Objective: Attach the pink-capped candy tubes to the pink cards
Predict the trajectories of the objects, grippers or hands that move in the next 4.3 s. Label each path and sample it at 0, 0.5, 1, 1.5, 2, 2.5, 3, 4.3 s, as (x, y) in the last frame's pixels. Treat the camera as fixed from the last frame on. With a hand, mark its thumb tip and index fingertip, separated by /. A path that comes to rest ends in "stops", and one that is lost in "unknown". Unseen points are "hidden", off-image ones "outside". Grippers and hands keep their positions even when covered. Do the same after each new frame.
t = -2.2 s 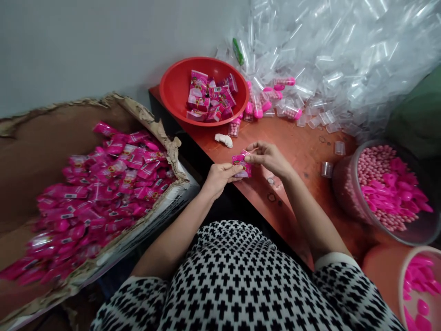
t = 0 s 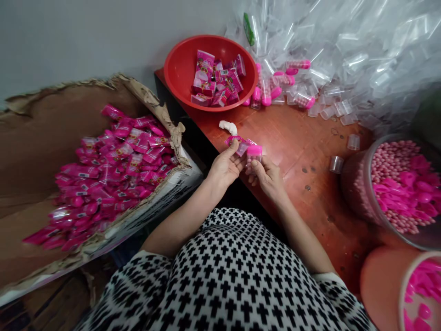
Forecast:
pink printed card sleeve: (238, 143) (243, 145) (248, 140) (256, 141) (257, 144) (255, 148) hidden hidden
pink-capped candy tube: (254, 153) (253, 156) (257, 157) (260, 159) (261, 162) hidden hidden hidden
pink printed card sleeve: (246, 153) (246, 153) (246, 153) (246, 153) (246, 153) (246, 153) (246, 153) (260, 150)
left hand: (236, 139)/(238, 143) (243, 139)/(243, 146) (257, 146)/(248, 156) (265, 153)/(259, 162) (266, 156)/(258, 167) (263, 161)/(257, 166) (187, 137)/(204, 124) (263, 153)/(258, 153)
right hand: (253, 161)/(250, 167) (251, 163)/(249, 169) (252, 163)/(250, 168) (256, 161)/(252, 167) (258, 162)/(253, 168) (259, 167)/(261, 164) (277, 152)/(277, 161) (280, 129)/(278, 130)

